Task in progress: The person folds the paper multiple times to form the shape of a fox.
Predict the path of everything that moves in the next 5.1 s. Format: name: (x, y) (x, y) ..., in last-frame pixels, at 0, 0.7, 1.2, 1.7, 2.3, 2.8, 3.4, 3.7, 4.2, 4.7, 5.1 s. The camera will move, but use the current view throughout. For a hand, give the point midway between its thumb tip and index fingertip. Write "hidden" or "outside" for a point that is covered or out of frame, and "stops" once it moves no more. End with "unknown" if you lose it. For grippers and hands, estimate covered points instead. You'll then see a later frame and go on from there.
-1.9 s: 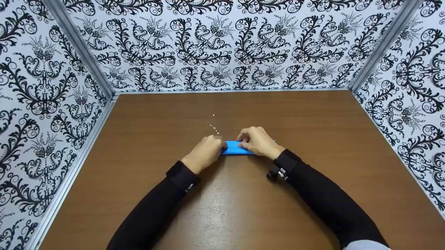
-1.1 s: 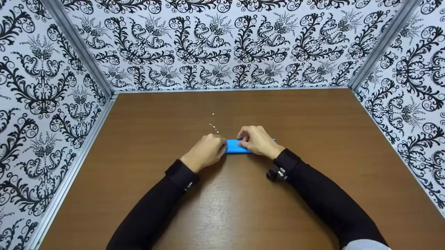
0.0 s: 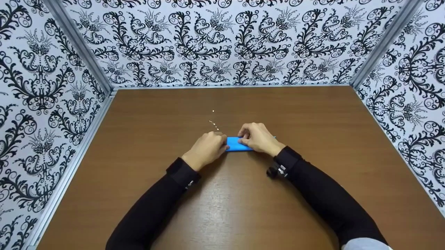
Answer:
left hand: (227, 149) (230, 149) (238, 150) (238, 152) (239, 151) (237, 152) (237, 152) (237, 152) (233, 153) (227, 153) (221, 153)

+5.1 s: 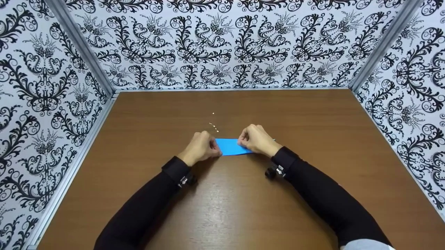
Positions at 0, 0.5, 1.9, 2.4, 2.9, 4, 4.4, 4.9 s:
left hand: (221, 155) (223, 150) (234, 155) stops
right hand: (241, 144) (241, 144) (241, 143) (239, 152) (239, 155) (253, 155) (259, 155) (263, 156)

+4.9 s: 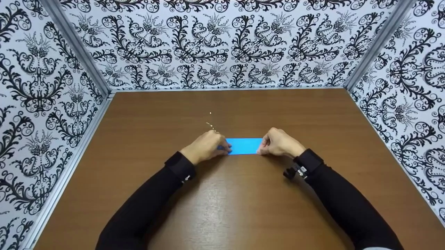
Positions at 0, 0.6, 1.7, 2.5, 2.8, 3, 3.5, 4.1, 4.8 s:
blue origami paper: (239, 147) (239, 146) (239, 146) (239, 145) (239, 144) (240, 144) (240, 139) (239, 140) (237, 127)
left hand: (231, 154) (231, 154) (231, 154) (231, 153) (231, 154) (231, 155) (230, 140) (236, 137) (232, 125)
right hand: (260, 155) (260, 154) (265, 139) (258, 141) (259, 140) (258, 140) (260, 135) (257, 132) (259, 114)

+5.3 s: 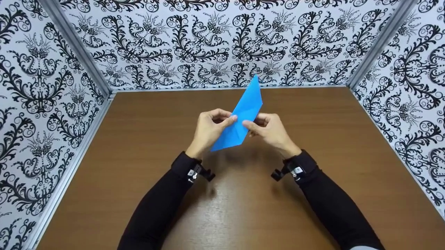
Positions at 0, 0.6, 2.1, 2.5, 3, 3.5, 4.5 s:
blue origami paper: (241, 119) (245, 119) (248, 125) (248, 126) (248, 125) (243, 119) (237, 113)
left hand: (237, 119) (240, 123) (245, 129) (246, 131) (245, 129) (240, 122) (234, 116)
right hand: (245, 125) (248, 123) (256, 113) (258, 111) (257, 111) (247, 123) (242, 133)

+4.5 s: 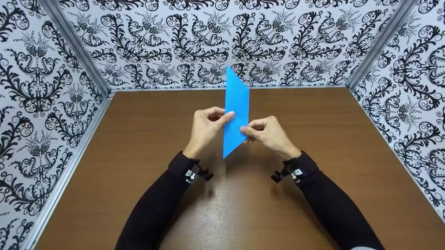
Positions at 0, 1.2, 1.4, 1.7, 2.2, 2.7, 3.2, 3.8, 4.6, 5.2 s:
blue origami paper: (236, 113) (239, 129) (239, 136) (240, 142) (241, 146) (242, 147) stops
left hand: (234, 116) (237, 129) (237, 133) (238, 139) (237, 142) (237, 142) (240, 151) (240, 156) (240, 152) (239, 151)
right hand: (242, 133) (261, 107) (260, 110) (255, 125) (258, 134) (262, 137) (263, 139) (266, 143) (264, 140) (261, 139)

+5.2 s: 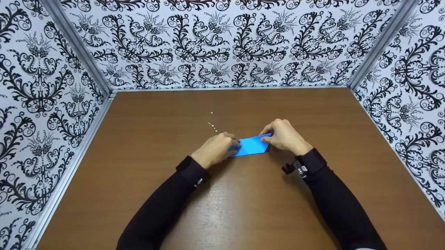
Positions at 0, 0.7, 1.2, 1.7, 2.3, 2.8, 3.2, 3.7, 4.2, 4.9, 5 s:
right hand: (261, 140) (258, 141) (257, 144) (255, 149) (252, 154) (251, 157) (251, 158) (250, 159) (249, 159) stops

